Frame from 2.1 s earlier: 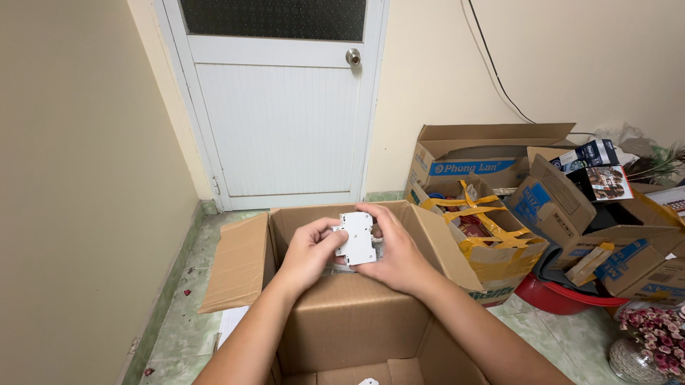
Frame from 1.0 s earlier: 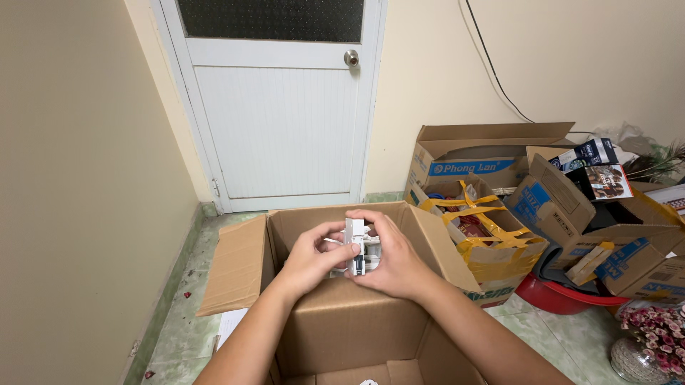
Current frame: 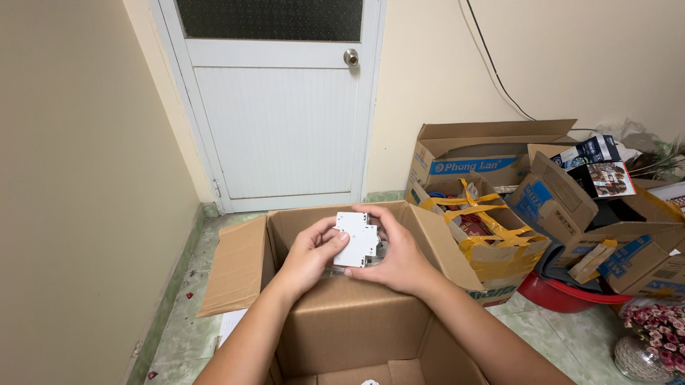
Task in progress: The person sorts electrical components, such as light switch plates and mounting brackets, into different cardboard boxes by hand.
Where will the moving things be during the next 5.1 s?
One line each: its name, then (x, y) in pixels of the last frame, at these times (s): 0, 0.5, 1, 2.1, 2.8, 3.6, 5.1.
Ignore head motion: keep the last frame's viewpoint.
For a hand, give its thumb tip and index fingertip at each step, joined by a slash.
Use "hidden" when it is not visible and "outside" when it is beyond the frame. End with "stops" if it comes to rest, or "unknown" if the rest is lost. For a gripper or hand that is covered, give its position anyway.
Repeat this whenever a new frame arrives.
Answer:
white circuit breaker: (354, 238) (363, 238) (362, 242) (362, 245) (381, 238) (371, 238) hidden
white switch mounting frame: (369, 383) (369, 383) (369, 383) (369, 383) (369, 383) hidden (355, 229)
left hand: (346, 235)/(350, 221) (372, 261)/(360, 214) (365, 244)/(360, 231) (367, 242)/(361, 232) (345, 238)/(346, 225) (343, 248)/(345, 239) (342, 239)/(342, 225)
right hand: (347, 277)/(357, 210) (354, 271)/(357, 212) (361, 270)/(353, 215) (364, 272)/(352, 218) (373, 265)/(386, 214) outside (367, 233)/(369, 217)

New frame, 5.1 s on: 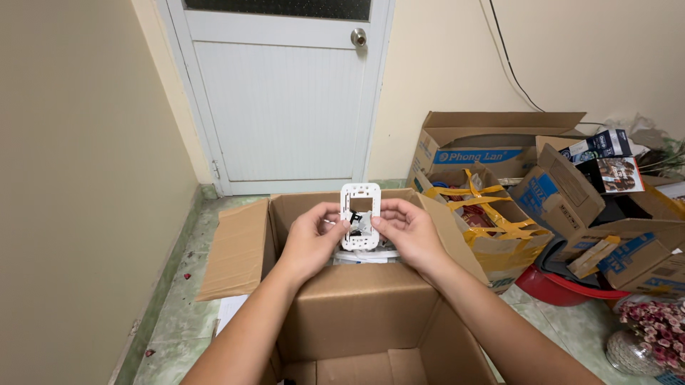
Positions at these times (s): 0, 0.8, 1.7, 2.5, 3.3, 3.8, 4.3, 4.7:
white switch mounting frame: (360, 216) (362, 208) (358, 214) (366, 223) (356, 232) (365, 210) (361, 216) (364, 222)
left hand: (345, 225)/(345, 211) (344, 217)/(339, 196) (342, 215)/(344, 206) (373, 242)/(362, 205) (351, 233)/(356, 208) (349, 220)/(349, 209) (346, 224)/(344, 205) (347, 228)/(350, 217)
right hand: (371, 220)/(374, 204) (382, 212)/(385, 198) (386, 223)/(377, 205) (372, 237)/(375, 207) (351, 258)/(358, 229) (383, 213)/(378, 205) (374, 222)/(383, 200) (377, 223)/(377, 215)

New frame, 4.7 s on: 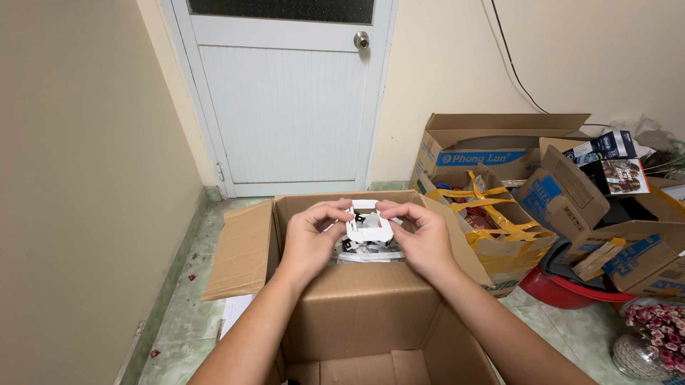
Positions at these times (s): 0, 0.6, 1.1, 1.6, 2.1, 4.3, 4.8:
white switch mounting frame: (367, 221) (364, 212) (362, 215) (377, 227) (365, 216) (370, 256) (370, 256)
left hand: (350, 227)/(353, 217) (348, 217)/(349, 209) (347, 218)/(351, 209) (381, 252)/(377, 215) (355, 225)/(351, 204) (330, 208)/(329, 207) (334, 212)/(332, 211)
right hand: (380, 223)/(380, 215) (389, 222)/(379, 204) (388, 220)/(380, 207) (370, 240)/(370, 217) (374, 229)/(378, 208) unknown

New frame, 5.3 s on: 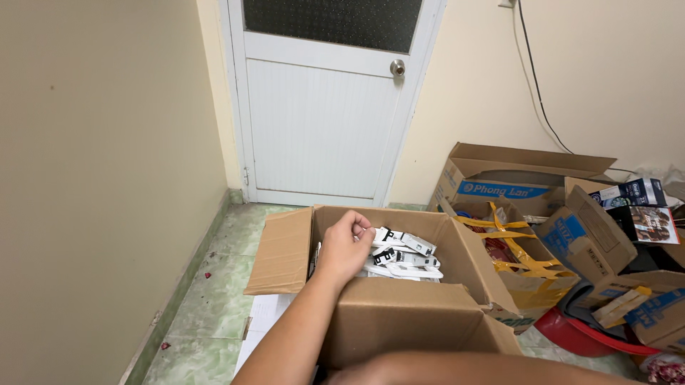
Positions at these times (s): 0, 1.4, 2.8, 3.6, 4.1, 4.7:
left hand: (370, 232)/(368, 232) (397, 255)/(387, 239) (386, 242)/(385, 225) (384, 241)/(387, 230) (388, 249)/(387, 231) (386, 243)/(385, 226)

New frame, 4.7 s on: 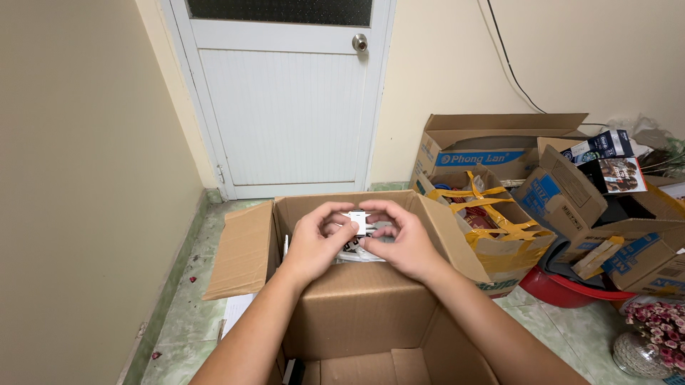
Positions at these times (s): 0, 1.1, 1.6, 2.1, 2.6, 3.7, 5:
left hand: (354, 226)/(352, 209) (356, 231)/(354, 213) (363, 236)/(352, 215) (366, 239)/(353, 220) (356, 235)/(352, 215) (351, 224)/(350, 211) (327, 203)/(324, 201)
right hand: (357, 245)/(362, 203) (363, 242)/(362, 206) (359, 244)/(361, 206) (363, 244)/(364, 214) (362, 246)/(360, 211) (362, 252)/(358, 218) (352, 230)/(346, 210)

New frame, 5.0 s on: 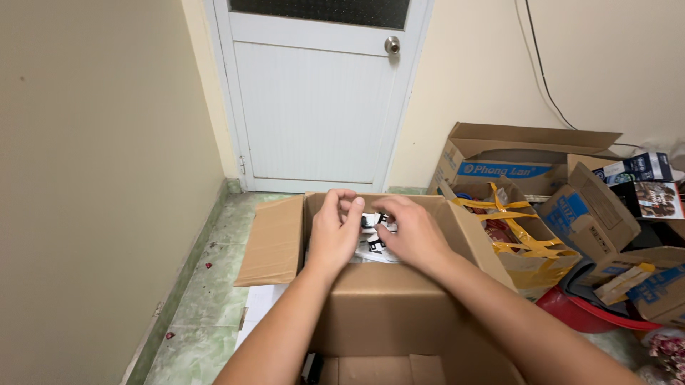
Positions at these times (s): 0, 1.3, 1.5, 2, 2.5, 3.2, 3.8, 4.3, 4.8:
green and white indicator module with red lens: hidden (351, 294) (380, 219) (380, 216) (387, 217) (386, 217) (386, 217) (384, 217) (381, 220)
left hand: (357, 200)/(354, 199) (363, 207)/(360, 208) (365, 207)/(370, 213) (379, 222)/(375, 202) (387, 222)/(382, 211) (385, 218)/(378, 210) (385, 230)/(378, 209) (383, 219)/(377, 208) (381, 216)/(378, 212)
right hand: (379, 230)/(374, 210) (358, 321)/(345, 283) (371, 234)/(389, 206) (386, 232)/(390, 207) (388, 238)/(389, 209) (388, 232)/(390, 209) (386, 226)/(387, 214) (388, 226)/(388, 212) (383, 238)/(386, 215)

